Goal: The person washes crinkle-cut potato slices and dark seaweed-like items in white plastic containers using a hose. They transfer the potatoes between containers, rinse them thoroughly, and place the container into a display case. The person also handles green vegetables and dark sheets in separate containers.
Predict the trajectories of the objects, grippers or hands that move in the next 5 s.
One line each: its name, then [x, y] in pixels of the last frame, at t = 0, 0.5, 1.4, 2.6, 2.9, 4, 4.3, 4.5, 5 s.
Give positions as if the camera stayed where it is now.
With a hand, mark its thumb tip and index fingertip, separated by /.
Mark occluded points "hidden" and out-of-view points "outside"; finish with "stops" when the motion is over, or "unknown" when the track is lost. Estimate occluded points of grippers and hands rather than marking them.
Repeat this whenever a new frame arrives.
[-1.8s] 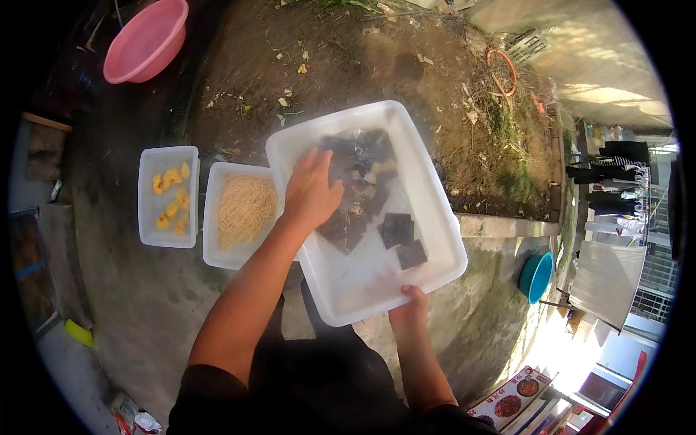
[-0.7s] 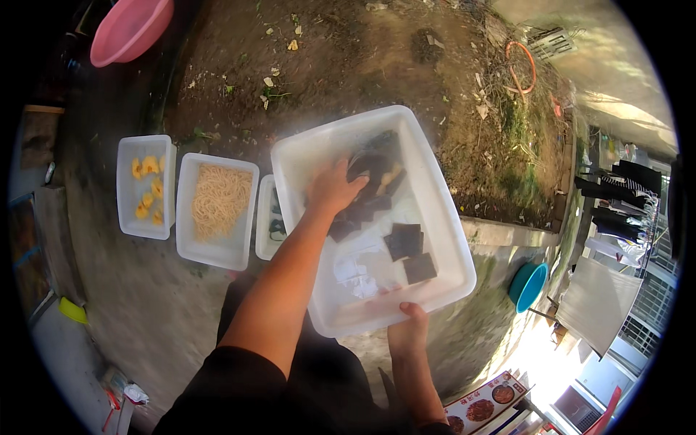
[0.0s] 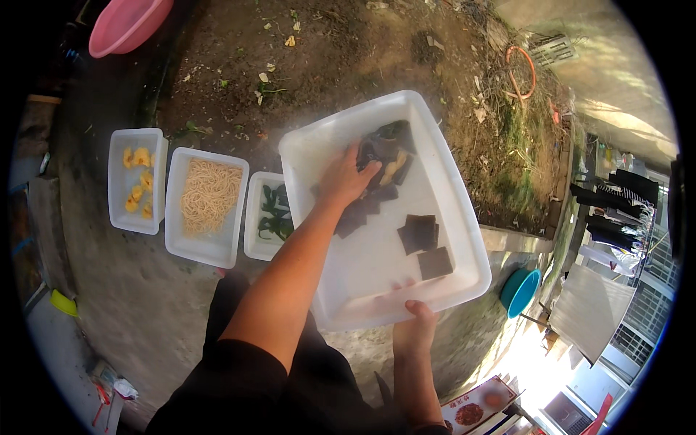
large white plastic tub: [384, 212] [391, 205] [401, 199] [400, 184] [402, 179] [410, 158] [381, 174] [387, 180] [396, 192]
pile of dark seaweed sheets: [372, 177] [376, 167] [381, 158] [377, 141] [382, 134] [376, 110] [350, 131] [356, 153] [354, 164]
square brown seaweed sheet: [435, 263] [447, 254] [464, 241] [474, 233] [474, 235] [488, 224] [440, 235] [446, 243] [452, 252]
left hand: [379, 165]/[357, 143] [381, 163]/[359, 139] [385, 159]/[365, 130] [392, 142]/[365, 114] [401, 134]/[369, 101] [409, 114]/[380, 83] [370, 158]/[364, 110] [329, 163]/[331, 149] [318, 139]/[319, 121]
right hand: [410, 307]/[426, 276] [417, 299]/[437, 270] [426, 292]/[455, 261] [412, 293]/[470, 258] [403, 299]/[474, 260] [424, 288]/[473, 252] [411, 288]/[433, 252] [415, 296]/[435, 260] [422, 308]/[446, 271]

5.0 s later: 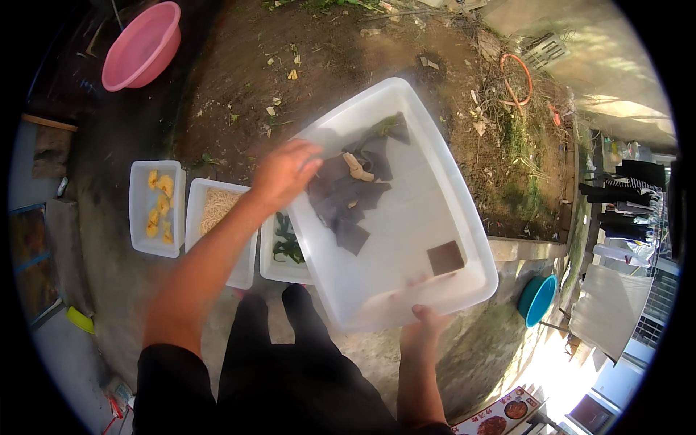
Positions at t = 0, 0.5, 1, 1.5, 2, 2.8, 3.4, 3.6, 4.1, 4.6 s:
large white plastic tub: [389, 207] [381, 216] [376, 218] [384, 227] [364, 224] [316, 251] [199, 308] [156, 289] [64, 283] [40, 246]
pile of dark seaweed sheets: [350, 185] [340, 201] [329, 196] [342, 206] [321, 203] [288, 233] [180, 287] [142, 275] [61, 271] [37, 244]
square brown seaweed sheet: [445, 258] [441, 263] [436, 260] [437, 266] [421, 267] hidden hidden hidden hidden hidden
left hand: [316, 165]/[316, 150] [397, 175]/[397, 161] [403, 170]/[407, 172] [351, 115]/[337, 126] [411, 268]/[416, 265] [322, 295]/[331, 269] [80, 299]/[85, 298] [68, 304]/[72, 303] [59, 280]/[59, 273] [32, 232]/[30, 220]
right hand: [419, 310]/[443, 276] [414, 317]/[435, 283] [417, 315]/[434, 279] [417, 317]/[429, 285] [402, 313]/[411, 283] [355, 354]/[381, 314] [254, 406]/[255, 372] [202, 379]/[204, 344] [87, 346]/[91, 321] [48, 288]/[54, 265]

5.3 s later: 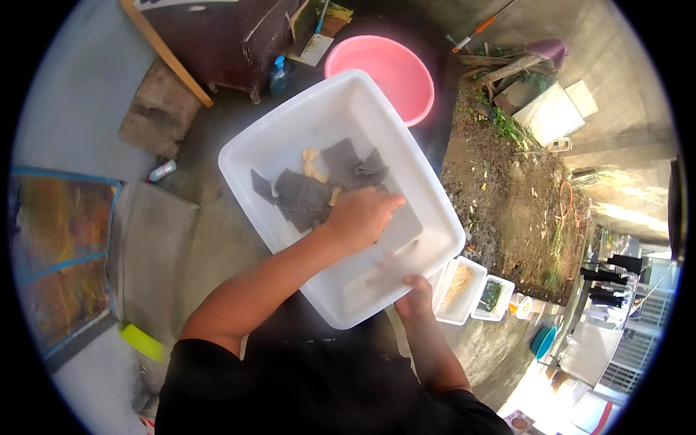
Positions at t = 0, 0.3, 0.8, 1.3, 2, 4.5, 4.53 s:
large white plastic tub: [343, 196] [333, 138] [364, 68] [382, 49] [380, 19] [409, 38] [406, 37]
pile of dark seaweed sheets: [324, 187] [324, 119] [356, 64] [373, 47] [376, 16] [406, 33] [405, 31]
left hand: [390, 217]/[400, 204] [379, 148]/[390, 131] outside/[298, 1] outside outside stops
right hand: [407, 282]/[405, 247] [389, 223]/[390, 196] [404, 116]/[399, 113] [385, 79]/[390, 83] [368, 40]/[381, 48] [386, 60]/[396, 67] [384, 60]/[394, 67]

